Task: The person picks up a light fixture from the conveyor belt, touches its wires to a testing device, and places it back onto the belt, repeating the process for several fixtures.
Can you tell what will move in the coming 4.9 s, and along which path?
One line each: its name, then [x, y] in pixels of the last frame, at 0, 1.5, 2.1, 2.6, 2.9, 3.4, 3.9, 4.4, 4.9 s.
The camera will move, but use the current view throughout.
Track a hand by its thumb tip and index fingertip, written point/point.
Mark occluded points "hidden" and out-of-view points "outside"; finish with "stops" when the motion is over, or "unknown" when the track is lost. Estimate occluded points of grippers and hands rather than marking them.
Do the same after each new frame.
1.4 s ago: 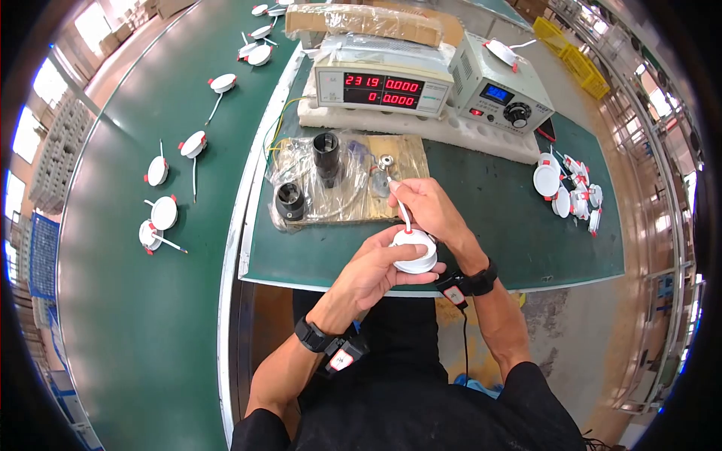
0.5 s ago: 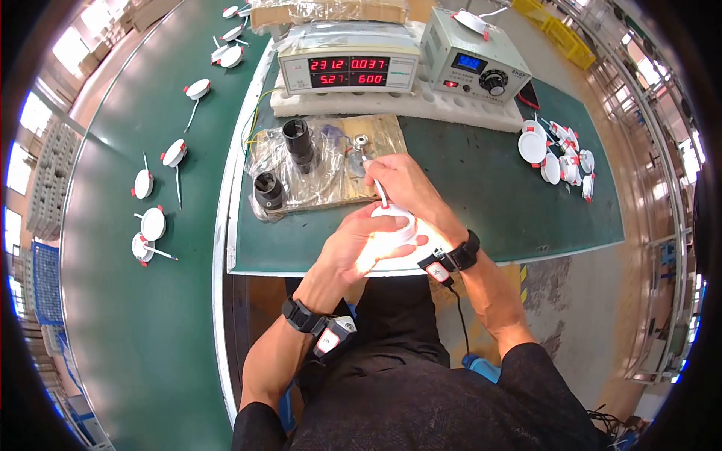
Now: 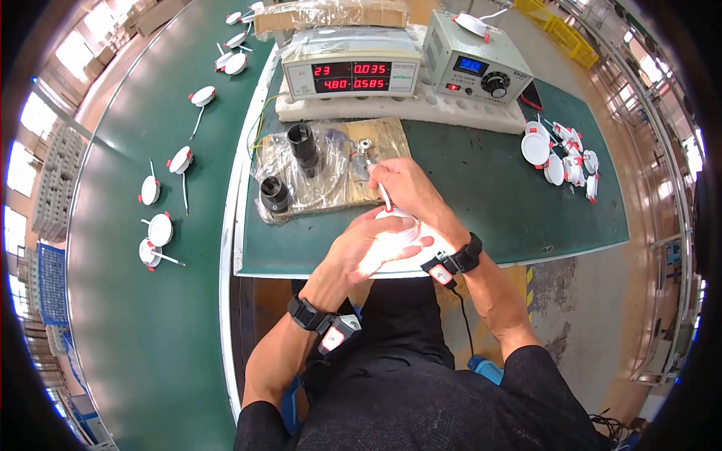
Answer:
white round light fixture with red clips: [397, 230] [197, 430] outside stops
white round light fixture with red clips: [149, 253] [149, 253] [167, 276] [327, 283] [398, 312] [406, 323] [413, 324] [413, 319] [390, 272]
left hand: [406, 219]/[413, 213] [182, 441]/[169, 442] [168, 285]/[148, 263] [347, 297]/[307, 267] [319, 275]/[308, 243] [324, 259]/[344, 257] [339, 256]/[361, 252] [366, 244]/[373, 218] [386, 276]/[396, 245]
right hand: [373, 168]/[379, 190] [412, 173]/[414, 194] [377, 223]/[378, 243] [312, 269]/[301, 242] [368, 268]/[352, 266] [360, 285]/[355, 299] [377, 289]/[371, 306] [376, 265]/[373, 286] [375, 195]/[360, 208]

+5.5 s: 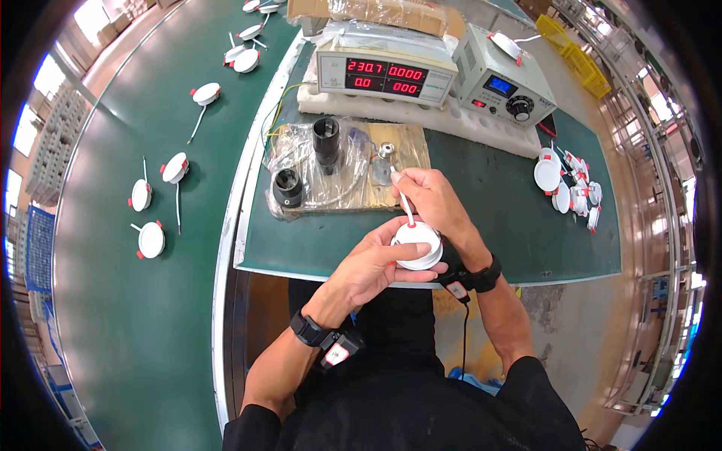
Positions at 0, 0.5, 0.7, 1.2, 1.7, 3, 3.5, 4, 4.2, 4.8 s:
white round light fixture with red clips: [416, 246] [418, 235] [420, 233] [427, 236] [428, 241] [183, 414] outside stops
white round light fixture with red clips: [151, 240] [151, 240] [151, 240] [151, 240] [151, 240] [151, 240] [144, 269] [311, 338] [399, 325] [411, 352]
left hand: [426, 247]/[429, 227] [426, 234]/[430, 216] [427, 232]/[432, 217] [429, 231]/[432, 219] [430, 232]/[430, 219] [177, 397]/[175, 395] [162, 272]/[134, 253] [290, 351]/[305, 290] [348, 329]/[332, 278] [346, 252]/[379, 257]
right hand: [396, 175]/[400, 200] [397, 173]/[400, 196] [398, 174]/[401, 195] [397, 174]/[401, 196] [400, 179]/[401, 195] [441, 195]/[440, 215] [421, 236]/[419, 257] [331, 267]/[307, 264] [393, 262]/[367, 256] [389, 296]/[384, 303]

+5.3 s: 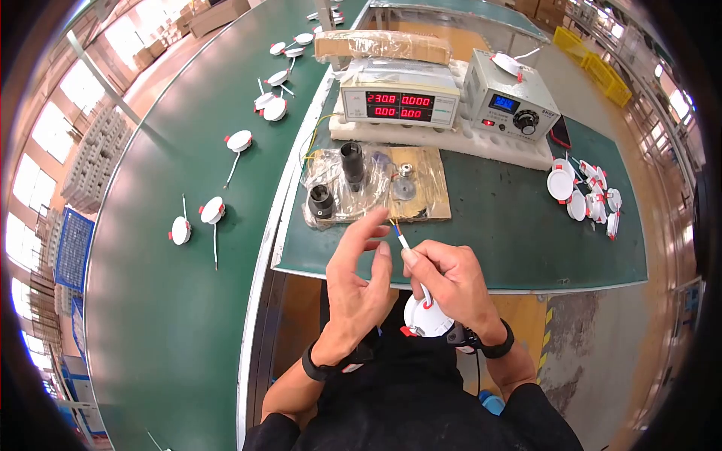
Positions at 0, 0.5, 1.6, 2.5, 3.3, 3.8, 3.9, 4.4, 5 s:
white round light fixture with red clips: [428, 315] [423, 305] [413, 236] [420, 241] [420, 242] [196, 410] [202, 444] stops
white round light fixture with red clips: [180, 230] [180, 230] [180, 230] [180, 230] [180, 230] [180, 230] [180, 230] [159, 254] [426, 299]
left hand: [384, 247]/[387, 215] [407, 249]/[412, 227] [424, 229]/[422, 218] [429, 238]/[433, 227] [421, 227]/[431, 229] [193, 391]/[190, 397] [179, 385]/[175, 392] [170, 253]/[164, 247] [348, 279]/[349, 261]
right hand: [408, 257]/[409, 275] [411, 239]/[408, 260] [412, 192]/[417, 210] [412, 194]/[415, 209] [410, 195]/[412, 209] [404, 225]/[408, 244] [403, 224]/[407, 244] [402, 240]/[404, 256] [403, 249]/[387, 259]

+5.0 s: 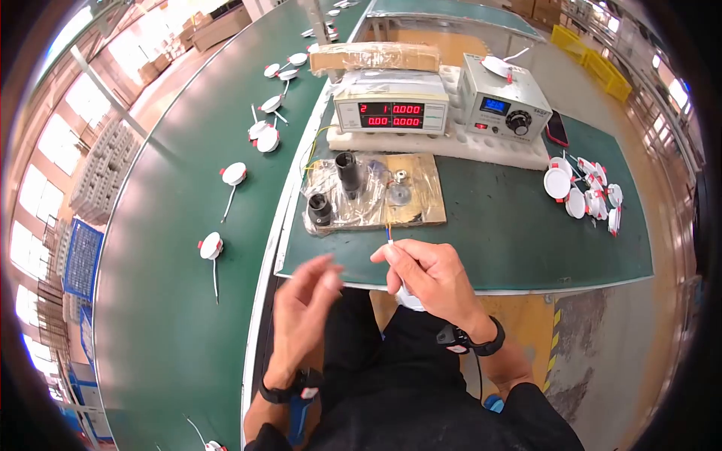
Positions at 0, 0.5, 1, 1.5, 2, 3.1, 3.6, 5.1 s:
white round light fixture with red clips: [412, 297] [386, 301] [400, 293] [422, 261] [420, 246] [423, 249] [422, 249] [195, 428]
left hand: [340, 279]/[343, 263] [346, 236]/[358, 254] [378, 243]/[398, 233] [418, 254]/[427, 239] [421, 237]/[430, 226] [427, 238]/[434, 232] [426, 237]/[433, 232] [200, 317]/[199, 318]
right hand: [389, 249]/[376, 260] [370, 276]/[367, 276] [397, 239]/[388, 254] [405, 196]/[405, 213] [402, 189]/[407, 209] [405, 192]/[409, 210] [407, 195]/[408, 209] [338, 268]/[341, 276]

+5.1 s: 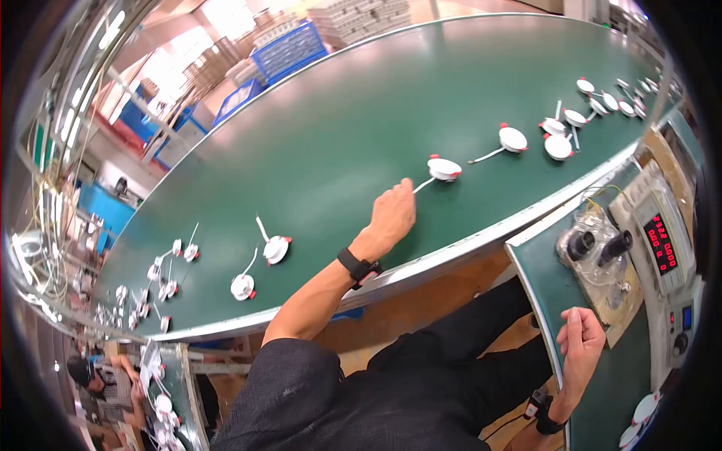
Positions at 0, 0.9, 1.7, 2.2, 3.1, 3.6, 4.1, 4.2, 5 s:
white round light fixture with red clips: [444, 169] [500, 388] [517, 380] [515, 389] [528, 382] [555, 370] [570, 356] [570, 356] [577, 352]
left hand: [409, 196]/[406, 196] [577, 313]/[567, 323] [588, 327]/[594, 322] [592, 316]/[600, 316] [599, 339]/[602, 338] [583, 369]/[595, 353] [604, 350]/[607, 344] [604, 350]/[608, 345] [616, 345]/[616, 345]
right hand: [575, 309]/[566, 314] [564, 345]/[557, 344] [597, 341]/[579, 346] [597, 343]/[575, 351] [607, 345]/[592, 347] [622, 323]/[607, 327] [622, 308]/[610, 320] stops

